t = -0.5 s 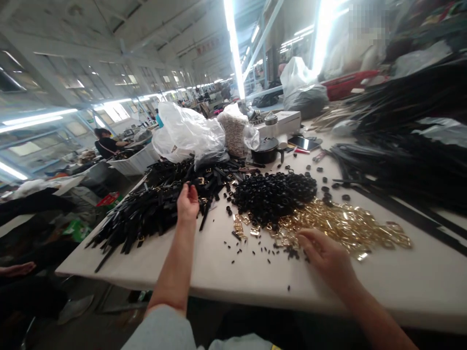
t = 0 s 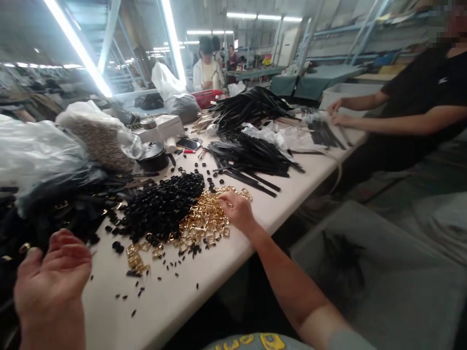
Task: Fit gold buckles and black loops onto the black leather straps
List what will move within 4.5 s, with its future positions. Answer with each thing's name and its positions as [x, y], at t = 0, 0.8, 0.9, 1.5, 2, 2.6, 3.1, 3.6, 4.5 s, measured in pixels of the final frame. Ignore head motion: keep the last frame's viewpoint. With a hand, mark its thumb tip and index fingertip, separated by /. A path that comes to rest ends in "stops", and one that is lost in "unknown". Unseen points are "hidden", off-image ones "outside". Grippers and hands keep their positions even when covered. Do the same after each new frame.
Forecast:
black leather strap: hidden [245, 177] [244, 179] [201, 221] [205, 230] [215, 212] [214, 220] [213, 230] [212, 229]
left hand: [57, 243]/[67, 235] [167, 223]/[166, 217] [171, 223]/[169, 215] [176, 224]/[177, 215] [184, 226]/[183, 216] [207, 250]/[209, 243] [199, 241]/[199, 244] [192, 236]/[195, 240] [186, 234]/[187, 228]
right hand: [221, 201]/[218, 202] [255, 185]/[257, 187] [248, 188]/[251, 190] [222, 214]/[223, 214] [196, 234]/[194, 229] [213, 205]/[212, 204] [202, 236]/[198, 227] [200, 238]/[199, 233] [203, 232]/[204, 233]

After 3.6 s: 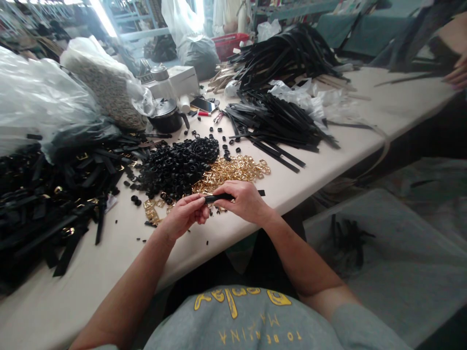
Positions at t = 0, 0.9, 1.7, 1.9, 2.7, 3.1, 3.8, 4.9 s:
black leather strap: [228, 196] [226, 195] [227, 196] [228, 196] [227, 197] [224, 200] [235, 196] [237, 195]
small black loop: hidden hidden hidden hidden hidden hidden [114, 189] [175, 228]
left hand: [207, 199]/[209, 204] [201, 196]/[202, 191] [205, 198]/[205, 197] [205, 198]/[202, 197] [212, 201]/[212, 195] [207, 203]/[209, 202] [110, 193]/[117, 188] [170, 229]/[167, 230]
right hand: [213, 202]/[213, 198] [218, 197]/[218, 198] [214, 200]/[214, 199] [214, 202]/[220, 196] [215, 199]/[215, 201] [211, 203]/[213, 203] [216, 195]/[217, 197] [218, 194]/[218, 195]

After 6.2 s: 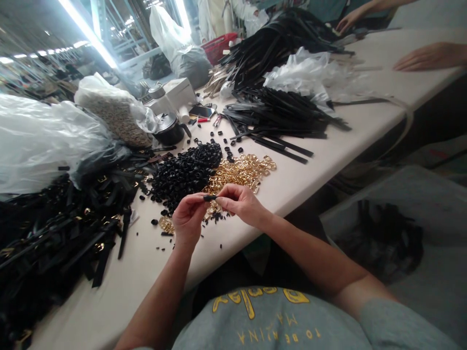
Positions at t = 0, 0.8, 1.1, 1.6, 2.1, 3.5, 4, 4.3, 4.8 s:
black leather strap: [230, 201] [236, 206] [237, 202] [231, 203] [233, 203] [248, 191] stops
small black loop: [208, 197] [210, 204] [210, 200] [220, 203] hidden hidden hidden hidden hidden
left hand: [208, 204]/[202, 201] [210, 203]/[207, 197] [208, 200]/[206, 198] [216, 204]/[211, 201] [221, 206]/[220, 205] [207, 217]/[208, 214] stops
right hand: [215, 199]/[220, 204] [215, 204]/[219, 208] [216, 201]/[220, 206] [220, 194]/[214, 186] [221, 207]/[230, 212] [230, 188]/[231, 190] [228, 190]/[229, 191] [228, 190]/[228, 191] [225, 193]/[226, 193]

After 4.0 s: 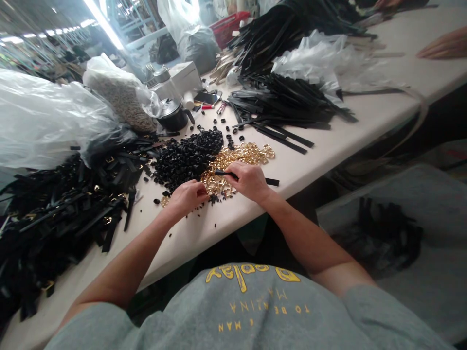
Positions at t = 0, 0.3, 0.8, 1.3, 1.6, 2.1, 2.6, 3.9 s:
black leather strap: [244, 177] [245, 178] [244, 179] [237, 186] [239, 185] [240, 183] [232, 181] [223, 180]
gold buckle: hidden hidden [203, 196] [203, 183] [209, 180] [215, 175] [210, 177] [216, 176]
left hand: [207, 196]/[204, 197] [205, 197]/[202, 195] [207, 198]/[203, 197] [203, 178]/[201, 180] [207, 173]/[205, 176] [212, 179]/[210, 179] [206, 177]/[205, 179] [214, 179]/[211, 179]
right hand: [226, 175]/[226, 176] [226, 175]/[226, 176] [223, 177]/[224, 178] [219, 185]/[219, 185] [219, 182]/[219, 182] [220, 177]/[219, 177] [227, 182]/[227, 184] [220, 181]/[229, 188]

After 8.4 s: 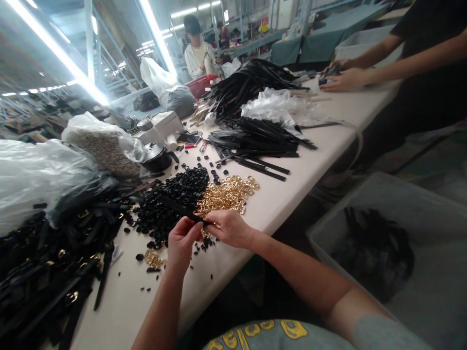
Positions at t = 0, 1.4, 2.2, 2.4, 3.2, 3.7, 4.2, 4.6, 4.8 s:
black leather strap: [185, 211] [219, 169] [198, 190] [192, 192] [163, 215] [169, 213] [163, 218] [167, 215] [169, 216]
gold buckle: [202, 223] [231, 187] [213, 208] [208, 212] [179, 234] stops
left hand: [200, 223]/[197, 217] [211, 183]/[212, 179] [187, 242]/[185, 240] [147, 248]/[149, 248] [140, 253]/[140, 256] [158, 241]/[157, 242] [153, 232]/[152, 237] [173, 234]/[168, 233] [175, 234]/[171, 227]
right hand: [204, 227]/[206, 229] [228, 189]/[229, 193] [209, 210]/[213, 212] [203, 214]/[209, 215] [173, 237]/[183, 238] [179, 236]/[186, 236] stops

